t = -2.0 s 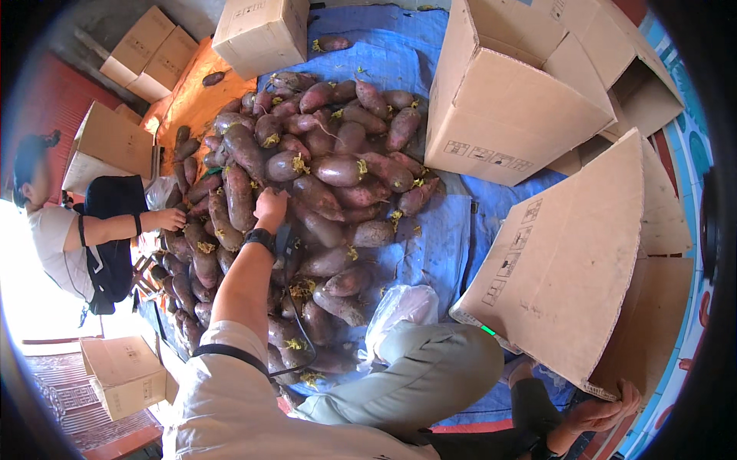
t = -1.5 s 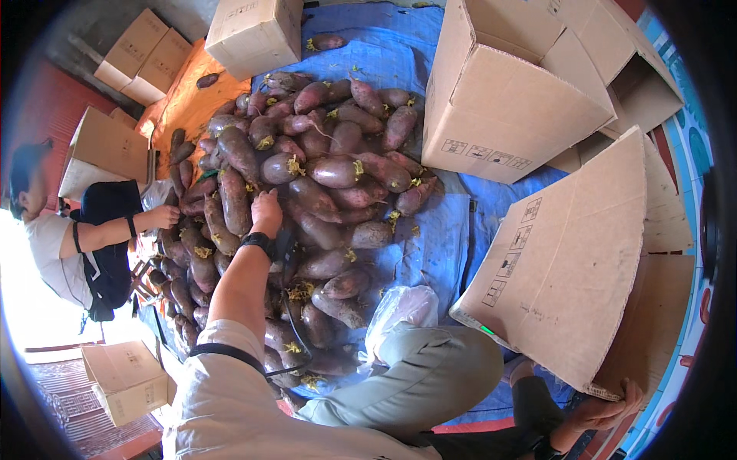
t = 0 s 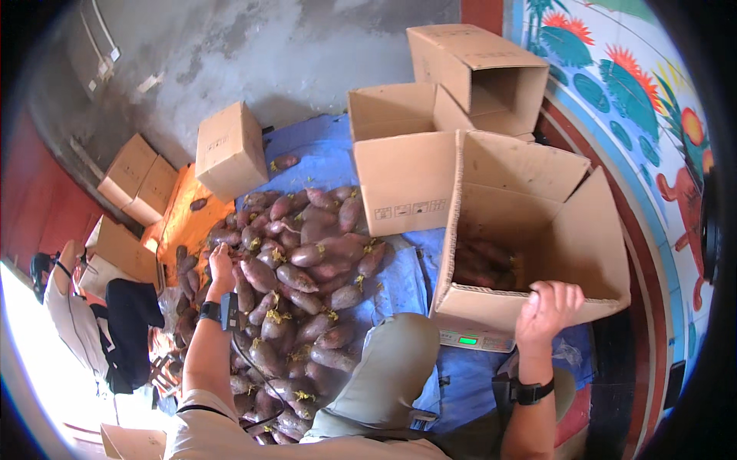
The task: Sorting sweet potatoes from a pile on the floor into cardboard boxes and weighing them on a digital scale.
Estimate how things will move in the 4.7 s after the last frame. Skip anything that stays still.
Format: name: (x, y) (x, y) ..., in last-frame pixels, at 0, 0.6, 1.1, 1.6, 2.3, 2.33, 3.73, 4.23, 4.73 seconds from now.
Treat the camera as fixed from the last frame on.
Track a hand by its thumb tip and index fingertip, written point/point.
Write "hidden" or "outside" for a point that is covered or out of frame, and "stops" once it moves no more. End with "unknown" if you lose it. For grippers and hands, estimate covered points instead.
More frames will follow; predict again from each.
cardboard box marked 2: (524, 236) (544, 254) (539, 258) (534, 248) (502, 256) (501, 255) (493, 252) stops
elongated purple sweet potato: hidden (362, 150) (555, 246) hidden hidden hidden hidden hidden hidden
left hand: (224, 243)/(231, 248) (275, 69)/(285, 78) (563, 149)/(567, 171) (536, 235)/(531, 231) (248, 362)/(244, 361) (248, 370)/(246, 369) (299, 400)/(305, 383) (315, 378)/(314, 366) (280, 335)/(273, 326)
right hand: (533, 290)/(536, 286) (531, 289)/(545, 282) (540, 290)/(550, 291) (546, 286)/(551, 286) (563, 278)/(564, 270) (566, 278)/(567, 270) (575, 279)/(579, 268) (575, 283)/(580, 270) (574, 288)/(576, 276)

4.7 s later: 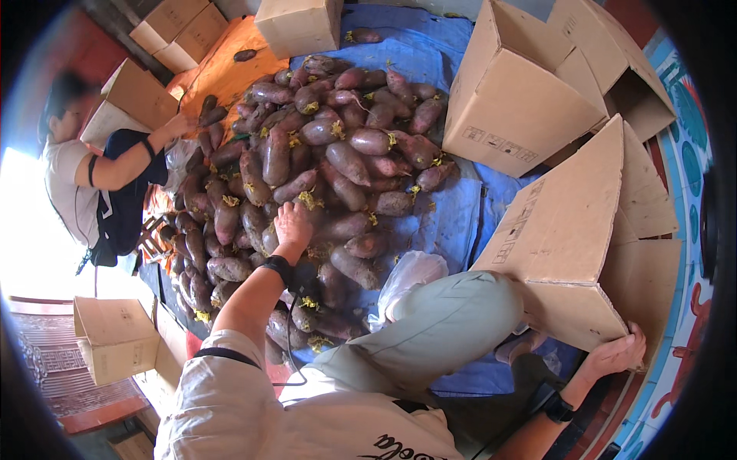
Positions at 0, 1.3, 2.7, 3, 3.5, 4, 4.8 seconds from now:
cardboard box marked 2: (587, 247) (586, 236) (612, 234) (631, 262) (630, 292) (627, 287) (602, 263)
plump purple sweet potato: (366, 245) (367, 243) (381, 238) (479, 171) (655, 258) hidden hidden
left hand: (306, 224)/(302, 210) (368, 249)/(348, 233) (374, 258)/(379, 240) (458, 185)/(453, 147) (651, 274)/(649, 218) (649, 241)/(668, 179) (236, 274)/(230, 262)
right hand: (634, 335)/(633, 323) (632, 348)/(632, 331) (627, 339)/(623, 330) (620, 327)/(617, 325) (621, 318)/(622, 319) (624, 315)/(622, 313) (631, 316)/(633, 305)

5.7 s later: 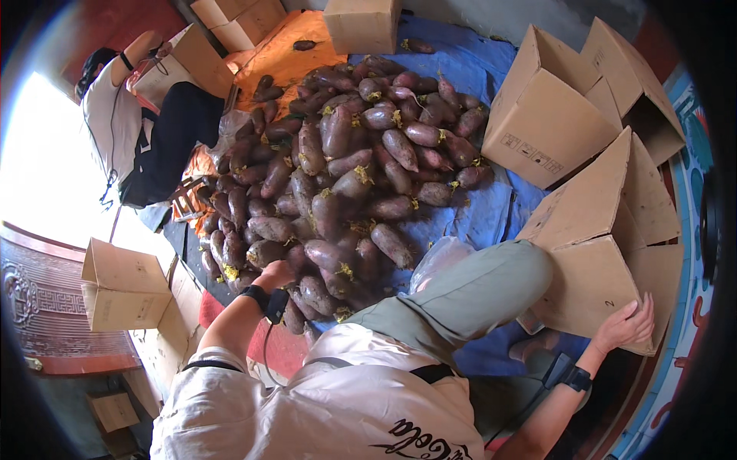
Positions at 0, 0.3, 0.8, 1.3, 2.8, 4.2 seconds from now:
cardboard box marked 2: (605, 244) (606, 247) (613, 241) (615, 238) (638, 252) (611, 240)
small purple sweet potato: hidden hidden hidden (360, 295) (639, 233) hidden
left hand: (291, 283)/(289, 277) (331, 290)/(335, 278) (341, 296)/(347, 289) (334, 303)/(346, 293) (632, 250)/(636, 208) (281, 244)/(275, 242)

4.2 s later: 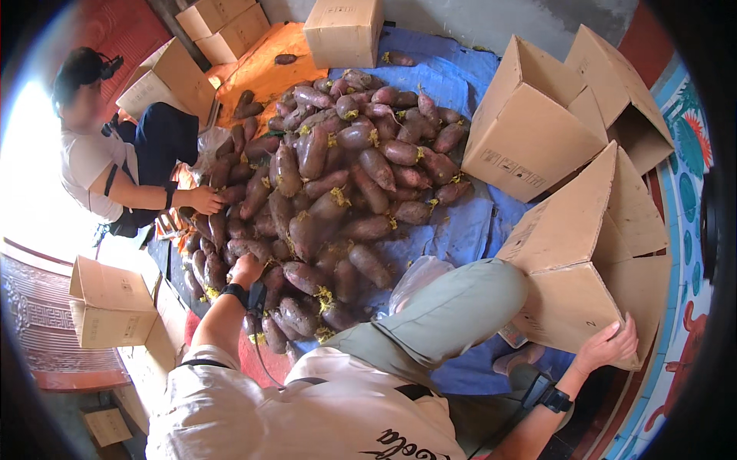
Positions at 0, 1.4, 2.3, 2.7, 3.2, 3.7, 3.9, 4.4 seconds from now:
cardboard box marked 2: (593, 259) (578, 255) (604, 257) (619, 270) (616, 284) stops
sprouted purple sweet potato: (304, 278) (307, 277) (305, 292) (320, 287) (340, 279) (541, 189) (630, 159) (609, 270)
left hand: (260, 264)/(254, 262) (286, 270)/(284, 264) (279, 279)/(276, 275) (287, 271)/(286, 265) (297, 253)/(295, 248) (450, 114)/(443, 123) (617, 64)/(614, 82) (633, 248)/(627, 247)
right hand: (621, 321)/(631, 313) (622, 330)/(634, 321) (616, 329)/(627, 323) (609, 323)/(620, 319) (599, 315)/(617, 313) (602, 312)/(617, 310) stops

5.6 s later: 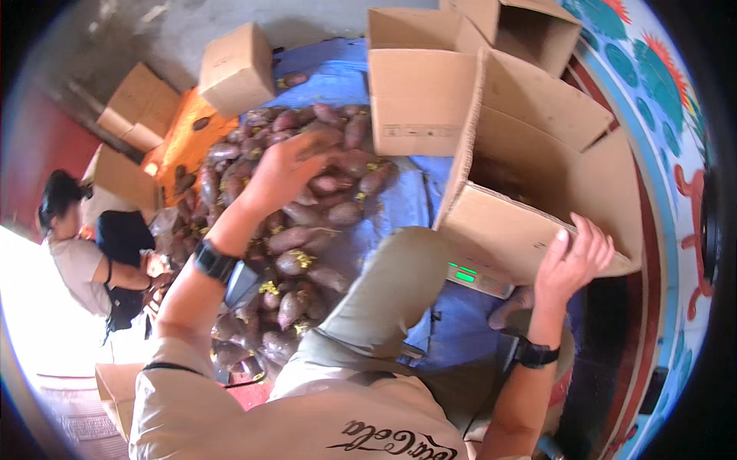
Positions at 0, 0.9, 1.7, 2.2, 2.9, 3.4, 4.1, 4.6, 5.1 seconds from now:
cardboard box marked 2: (536, 178) (535, 175) (545, 203) (545, 203) (535, 168) (533, 179) (607, 319) (573, 391) (563, 395)
left hand: (324, 161)/(332, 142) (257, 284)/(254, 285) (266, 211)/(271, 202) (317, 139)/(327, 141) (466, 113)/(434, 119) (435, 117)/(422, 128) (599, 221)/(583, 201) (588, 325)/(580, 311) (554, 206)/(543, 204)
right hand: (563, 227)/(577, 214) (577, 241)/(590, 223) (610, 308)/(624, 301) (621, 322)/(627, 318) (610, 201)/(612, 212) (603, 223)/(603, 230) (582, 419)/(572, 423) outside outside

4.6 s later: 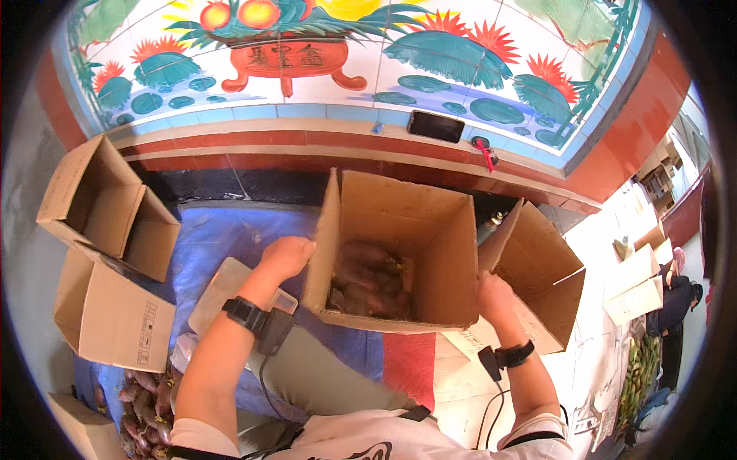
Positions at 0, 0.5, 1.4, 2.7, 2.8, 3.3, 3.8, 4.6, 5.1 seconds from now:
empty open cardboard box: (530, 282) (531, 289) (523, 307) (217, 46) (175, 132) (124, 312) (125, 306) (152, 312) (158, 304)
left hand: (313, 249)/(302, 253) (189, 282)/(191, 286) (177, 356)/(180, 355) (152, 379)/(158, 375) (149, 386)/(155, 382) (159, 394)/(162, 394) (159, 386)/(157, 384) (156, 389)/(149, 384) (160, 383)/(155, 378)
right hand: (473, 281)/(481, 285) (508, 250)/(516, 255) (573, 248)/(570, 250) unknown

